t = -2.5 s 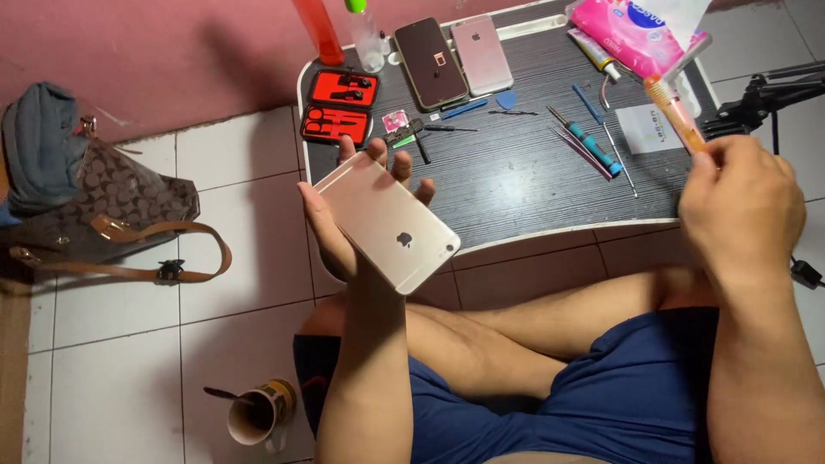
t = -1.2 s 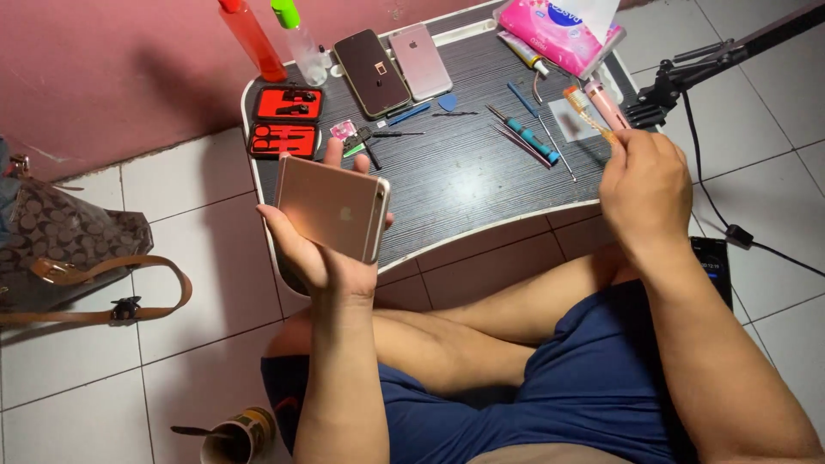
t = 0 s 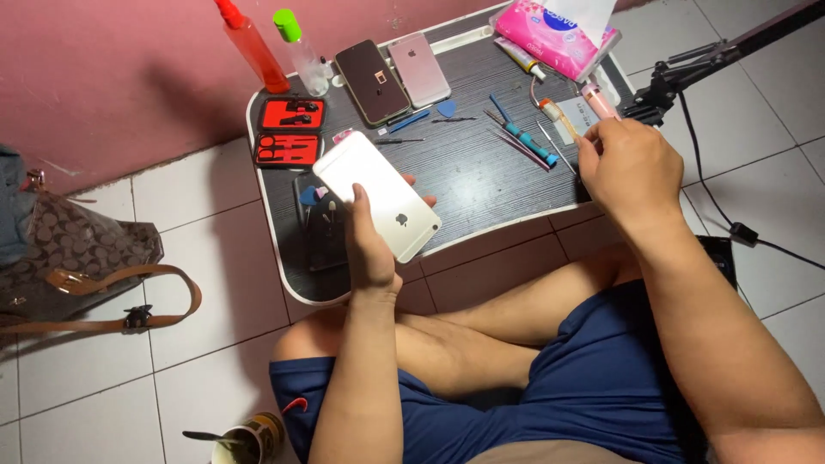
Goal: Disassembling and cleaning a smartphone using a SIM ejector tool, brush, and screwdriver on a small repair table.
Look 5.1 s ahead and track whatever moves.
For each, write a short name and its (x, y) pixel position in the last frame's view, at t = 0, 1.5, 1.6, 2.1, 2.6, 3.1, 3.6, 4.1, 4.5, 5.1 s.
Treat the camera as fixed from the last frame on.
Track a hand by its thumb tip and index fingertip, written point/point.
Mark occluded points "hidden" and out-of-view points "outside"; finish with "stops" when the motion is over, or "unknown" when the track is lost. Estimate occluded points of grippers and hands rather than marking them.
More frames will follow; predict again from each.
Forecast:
large rose-gold iPhone: (376, 197) (408, 190) (442, 229) (394, 198) (453, 247) (384, 217) (452, 240) (462, 167) (474, 151) (447, 189)
orange toothbrush: (576, 138) (580, 156) stops
left hand: (350, 191)/(399, 175) (442, 207)/(470, 191) (441, 204)/(471, 187) (350, 194)/(393, 166) (364, 215)/(398, 183) (327, 210)/(364, 159) (399, 222)/(442, 192) (537, 209)/(476, 121) (573, 237)/(507, 140) (404, 212)/(428, 189)
right hand: (586, 141)/(597, 141) (393, 280)/(382, 186) (389, 269)/(381, 175) (385, 294)/(365, 206) (392, 242)/(385, 164) (486, 280)/(473, 234) (437, 168)/(433, 112) (483, 151)/(436, 142) (510, 150)/(468, 129) (476, 217)/(457, 232)

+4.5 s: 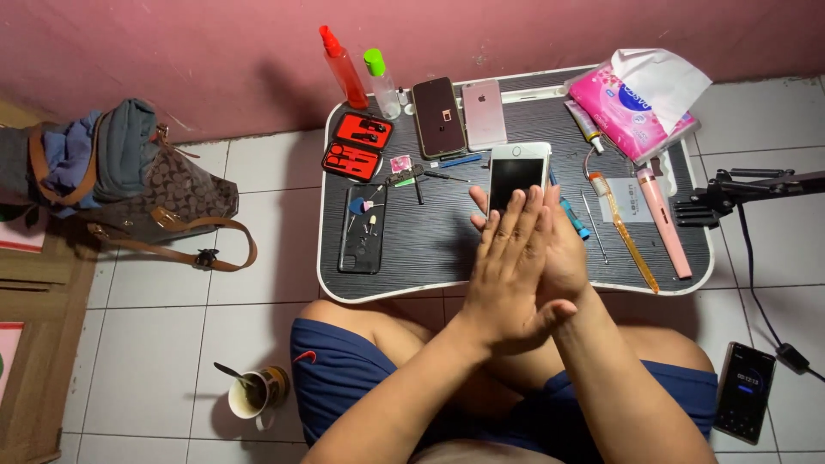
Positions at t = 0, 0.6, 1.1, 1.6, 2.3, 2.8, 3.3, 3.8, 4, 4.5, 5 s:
large rose-gold iPhone: (518, 196) (481, 226) (436, 223) (427, 230) (462, 214) (456, 222) (452, 223) (460, 221) (463, 223) (468, 216) (468, 216)
small SIM card tray: (446, 115) (446, 115) (446, 115) (458, 111) (535, 150) hidden hidden hidden hidden (484, 149) (484, 183)
left hand: (574, 306)/(542, 200) (440, 233)/(469, 217) (438, 224)/(432, 208) (414, 220)/(431, 215) (454, 220)/(452, 212) (444, 220)/(433, 214) (440, 217)/(430, 211) (469, 249)/(436, 202) (470, 251)/(439, 204) (461, 195)/(450, 171) (477, 193)/(477, 189)
right hand: (552, 204)/(521, 173) (496, 258)/(476, 266) (486, 99)/(478, 91) (465, 113)/(467, 108) (535, 155)/(546, 147) (490, 119)/(482, 112) (481, 129)/(474, 118) (484, 142)/(493, 127) (487, 143)/(497, 132) (493, 157)/(490, 161) (493, 198)/(481, 197)

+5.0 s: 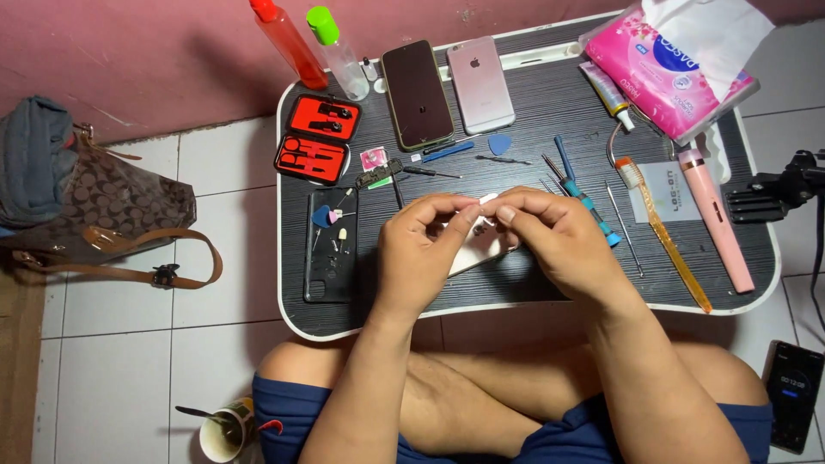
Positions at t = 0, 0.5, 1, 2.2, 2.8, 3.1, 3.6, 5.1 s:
large rose-gold iPhone: (474, 245) (474, 245) (474, 245) (474, 245) (474, 245) (474, 245) (474, 245) (464, 220)
small SIM card tray: (487, 200) (475, 206) (476, 214) (477, 220) (474, 228) (474, 214) (485, 203) (573, 188)
left hand: (479, 214)/(478, 208) (461, 214)/(456, 200) (459, 219)/(457, 208) (475, 223)/(469, 209) (474, 222)/(467, 215) (473, 224)/(469, 216) (462, 218)/(465, 195) (444, 229)/(431, 192)
right hand: (500, 217)/(484, 215) (493, 214)/(494, 192) (489, 214)/(486, 227) (487, 232)/(490, 203) (480, 236)/(482, 219) (484, 220)/(485, 206) (489, 209)/(490, 192) (566, 197)/(599, 175)

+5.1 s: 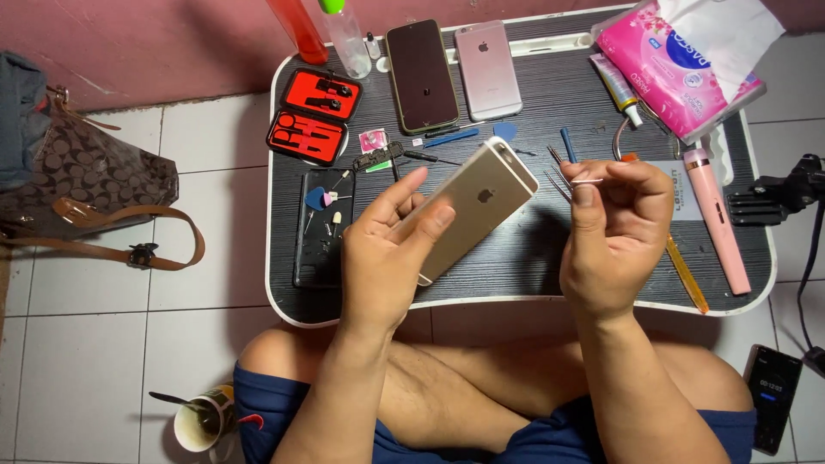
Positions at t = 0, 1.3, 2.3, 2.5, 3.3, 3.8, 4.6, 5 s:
large rose-gold iPhone: (464, 211) (431, 232) (431, 240) (427, 230) (442, 228) (464, 230) (568, 45) (565, 52)
small SIM card tray: (586, 182) (459, 260) (456, 265) hidden hidden hidden hidden hidden
left hand: (444, 219)/(430, 180) (460, 244)/(386, 195) (452, 242)/(392, 203) (468, 284)/(376, 192) (474, 253)/(398, 173) (460, 246)/(442, 153) (495, 207)/(485, 163) (501, 206)/(494, 168)
right hand: (574, 193)/(612, 171) (465, 276)/(476, 275) (459, 268)/(469, 273) (441, 280)/(448, 252) (464, 297)/(471, 229) (501, 307)/(491, 252) (548, 92)/(579, 70) (548, 98)/(577, 83)

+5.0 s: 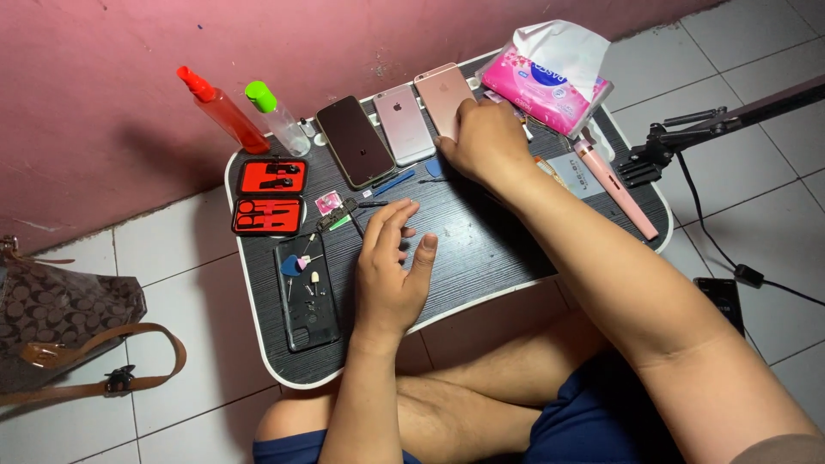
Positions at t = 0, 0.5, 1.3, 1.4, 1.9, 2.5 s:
metal tweezers: (491, 219) (491, 219) (496, 219) (496, 219) (464, 213) (459, 234)
left hand: (433, 233)/(420, 205) (441, 242)/(426, 217) (430, 253)/(429, 251) (417, 251)/(413, 249) (311, 262)/(311, 260) (368, 235)/(351, 227)
right hand: (449, 140)/(467, 125) (529, 124)/(534, 116) (511, 222)/(511, 208) (507, 220)/(514, 212) (474, 207)/(485, 199) (413, 216)/(421, 213)

